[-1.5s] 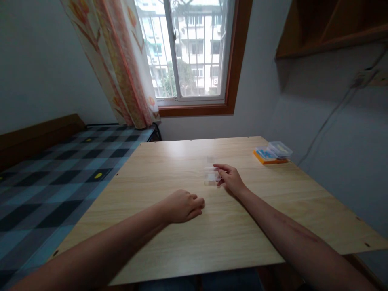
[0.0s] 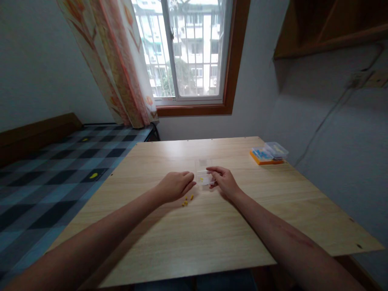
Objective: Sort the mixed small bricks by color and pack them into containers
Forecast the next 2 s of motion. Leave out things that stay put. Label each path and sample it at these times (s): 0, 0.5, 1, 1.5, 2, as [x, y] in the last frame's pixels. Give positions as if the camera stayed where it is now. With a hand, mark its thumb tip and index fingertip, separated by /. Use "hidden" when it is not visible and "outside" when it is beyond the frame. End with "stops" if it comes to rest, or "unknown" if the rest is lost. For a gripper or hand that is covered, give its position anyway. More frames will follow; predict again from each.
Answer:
left hand: [195, 184]/[189, 184] [197, 194]/[186, 200] [192, 193]/[183, 198] [210, 173]/[201, 177] [195, 172]/[196, 171]

